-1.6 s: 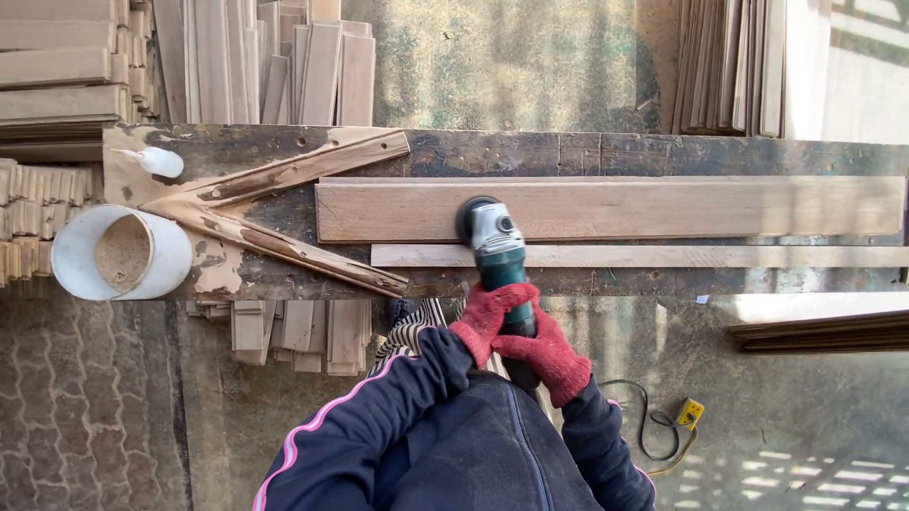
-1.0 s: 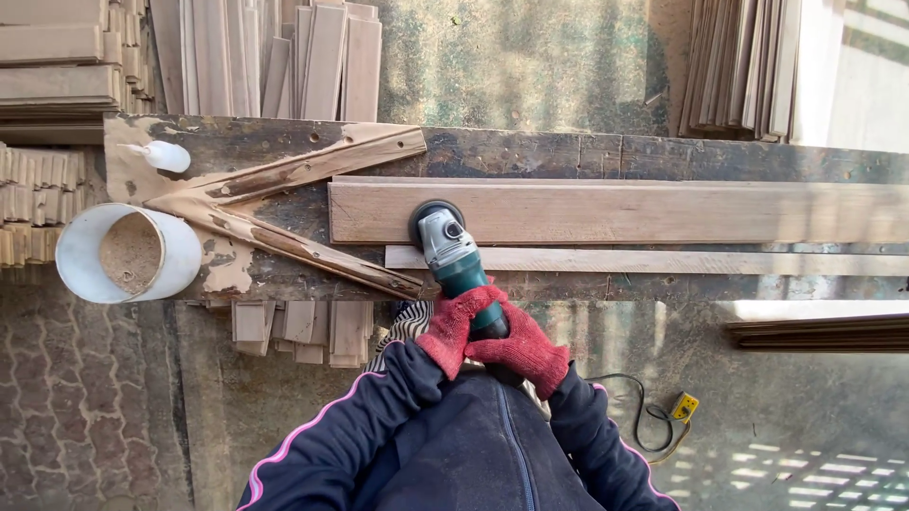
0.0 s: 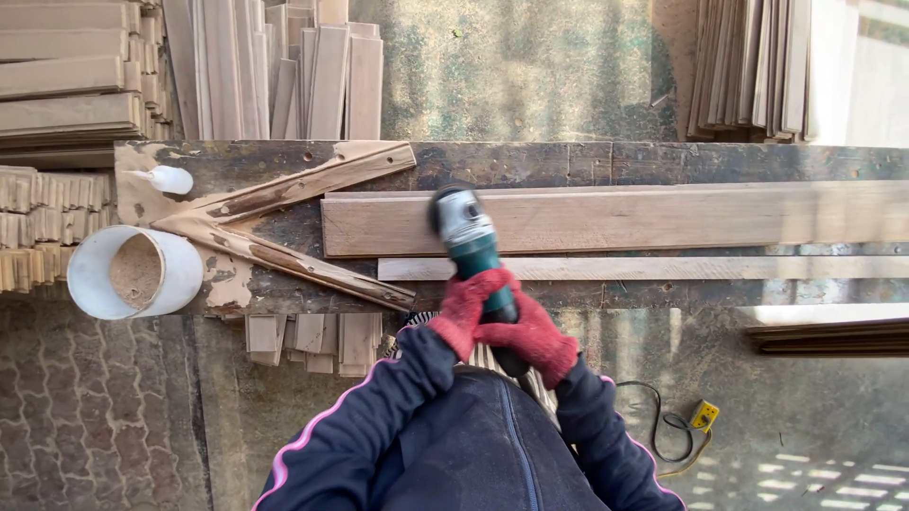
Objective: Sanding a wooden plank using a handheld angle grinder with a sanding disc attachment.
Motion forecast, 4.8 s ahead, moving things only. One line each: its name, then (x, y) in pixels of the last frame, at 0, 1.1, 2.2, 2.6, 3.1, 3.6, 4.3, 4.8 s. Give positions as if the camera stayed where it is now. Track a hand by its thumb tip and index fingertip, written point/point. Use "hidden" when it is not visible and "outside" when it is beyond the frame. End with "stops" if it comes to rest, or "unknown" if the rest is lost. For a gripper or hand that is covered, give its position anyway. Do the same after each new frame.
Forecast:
teal and silver angle grinder: (477, 260) (509, 260) (616, 274) (565, 268) (393, 270) (493, 252) (493, 247) (484, 251)
left hand: (509, 267)/(499, 262) (534, 266)/(524, 260) (647, 285)/(623, 270) (603, 274)/(581, 263) (419, 263)/(417, 262) (517, 258)/(506, 249) (520, 251)/(507, 244) (514, 253)/(501, 244)
right hand: (465, 335)/(481, 308) (493, 337)/(507, 313) (586, 342)/(598, 325) (549, 345)/(561, 320) (395, 350)/(412, 320) (470, 327)/(487, 313) (481, 322)/(495, 308) (477, 331)/(489, 305)

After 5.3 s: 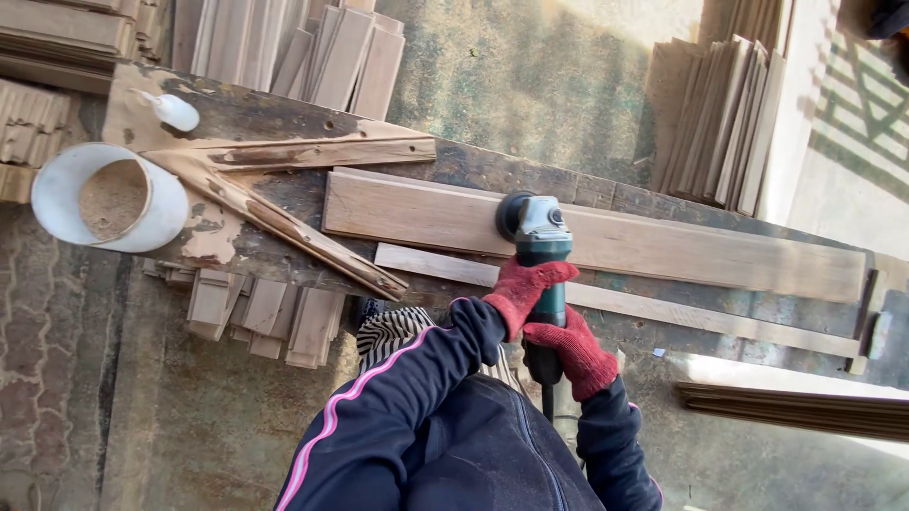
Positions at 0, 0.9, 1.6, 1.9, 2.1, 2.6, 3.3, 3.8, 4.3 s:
teal and silver angle grinder: (543, 260) (403, 255) (388, 246) (389, 240) (385, 239) (422, 244) (386, 242) (418, 246) (432, 242)
left hand: (572, 271)/(551, 261) (433, 263)/(422, 263) (425, 251)/(414, 251) (415, 242)/(407, 246) (422, 241)/(411, 241) (449, 251)/(440, 245) (423, 249)/(413, 244) (450, 256)/(437, 250) (458, 248)/(449, 243)
right hand: (520, 334)/(531, 321) (379, 338)/(404, 315) (371, 327)/(393, 302) (368, 320)/(391, 297) (366, 318)/(389, 294) (395, 326)/(416, 306) (368, 324)/(389, 300) (392, 326)/(413, 306) (407, 318)/(428, 304)

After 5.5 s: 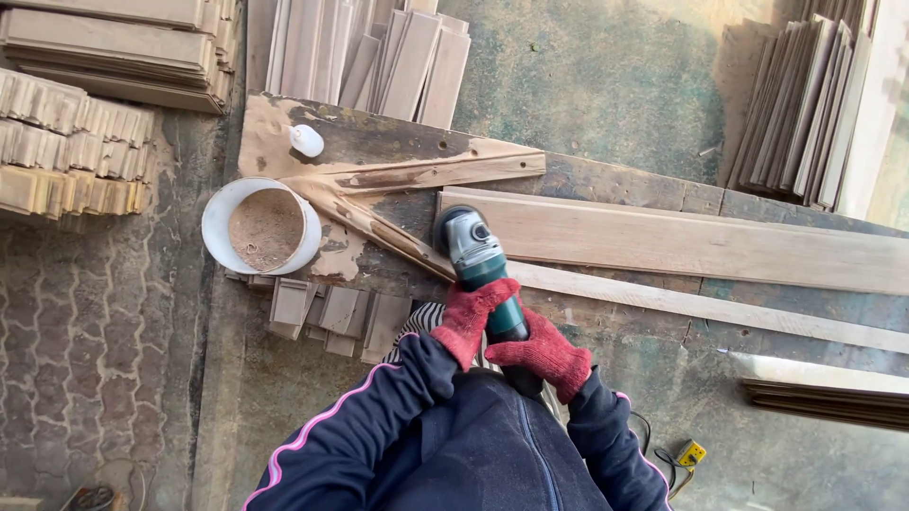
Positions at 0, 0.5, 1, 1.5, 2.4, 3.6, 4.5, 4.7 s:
teal and silver angle grinder: (487, 278) (510, 275) (571, 294) (478, 283) (525, 288) (496, 274) (473, 267) (501, 264)
left hand: (523, 281)/(500, 280) (541, 283)/(522, 274) (597, 307)/(577, 290) (515, 291)/(495, 285) (559, 296)/(538, 288) (533, 278)/(513, 276) (508, 263)/(490, 264) (533, 266)/(515, 263)
right hand: (481, 358)/(493, 329) (488, 355)/(500, 333) (532, 363)/(543, 351) (467, 365)/(480, 339) (499, 360)/(513, 342) (483, 348)/(494, 322) (461, 341)/(477, 318) (477, 340)/(494, 321)

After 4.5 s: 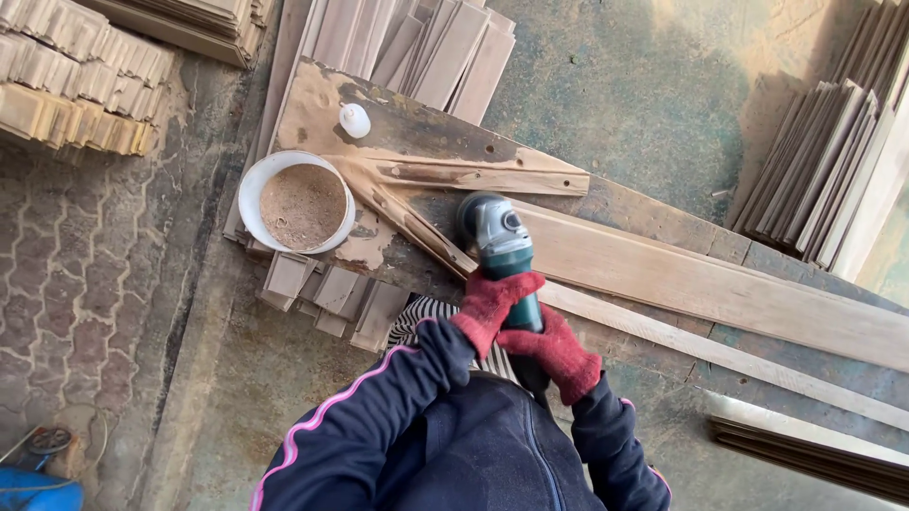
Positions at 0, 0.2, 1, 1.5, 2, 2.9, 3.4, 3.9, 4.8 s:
teal and silver angle grinder: (508, 268) (537, 271) (532, 268) (552, 279) (507, 266) (537, 303) (519, 300) (667, 332) (639, 320)
left hand: (546, 271)/(524, 267) (571, 279)/(549, 271) (564, 280)/(541, 269) (583, 295)/(561, 278) (546, 281)/(520, 286) (566, 315)/(542, 320) (556, 325)/(532, 319) (684, 358)/(665, 333) (656, 338)/(638, 310)
right hand: (486, 342)/(503, 321) (502, 344)/(519, 327) (500, 345)/(515, 326) (512, 352)/(528, 338) (482, 341)/(499, 322) (494, 370)/(512, 354) (491, 370)/(508, 348) (620, 375)/(627, 377) (591, 363)/(596, 364)

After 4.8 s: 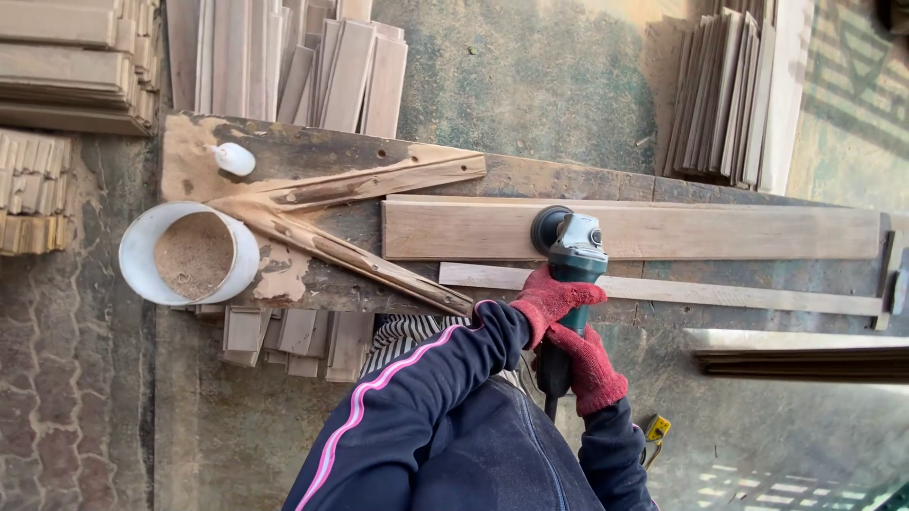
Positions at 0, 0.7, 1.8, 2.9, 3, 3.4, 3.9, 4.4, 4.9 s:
teal and silver angle grinder: (572, 277) (467, 279) (433, 255) (497, 273) (521, 279) (471, 280) (485, 288) (443, 295) (500, 298)
left hand: (595, 290)/(576, 268) (499, 282)/(483, 285) (467, 258)/(452, 258) (524, 289)/(514, 272) (539, 301)/(531, 283) (499, 295)/(485, 279) (516, 299)/(500, 282) (480, 307)/(462, 291) (523, 310)/(507, 294)
right hand: (531, 330)/(540, 330) (442, 352)/(460, 336) (411, 330)/(431, 312) (480, 338)/(487, 328) (509, 340)/(508, 332) (450, 351)/(463, 336) (453, 354)/(473, 344) (418, 373)/(439, 351) (464, 366)/(482, 355)

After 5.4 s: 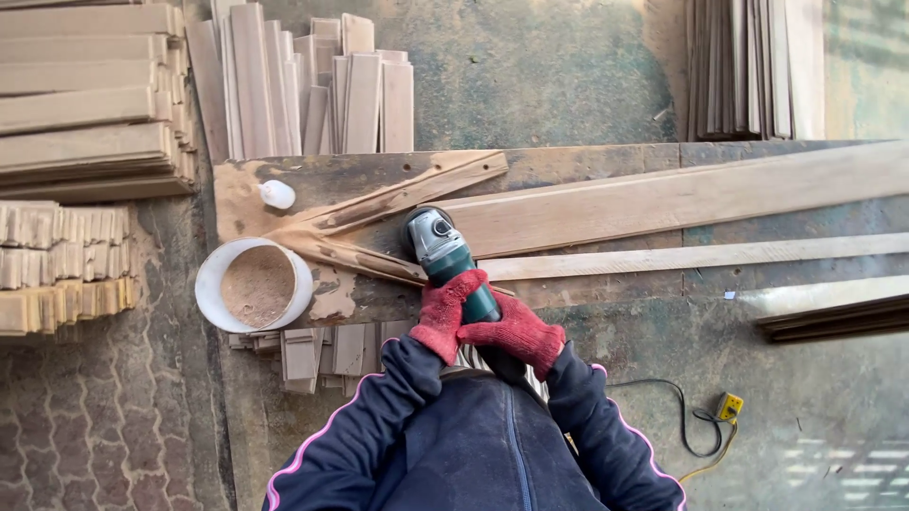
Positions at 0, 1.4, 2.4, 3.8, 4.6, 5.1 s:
teal and silver angle grinder: (453, 270) (582, 237) (547, 246) (616, 259) (487, 262) (675, 244)
left hand: (481, 273)/(464, 271) (597, 244)/(572, 240) (571, 244)/(545, 243) (637, 265)/(610, 252) (523, 249)/(498, 260) (690, 250)/(665, 240)
right hand: (445, 337)/(460, 313) (594, 297)/(596, 282) (558, 298)/(561, 288) (608, 310)/(611, 303) (513, 315)/(515, 297) (674, 290)/(674, 285)

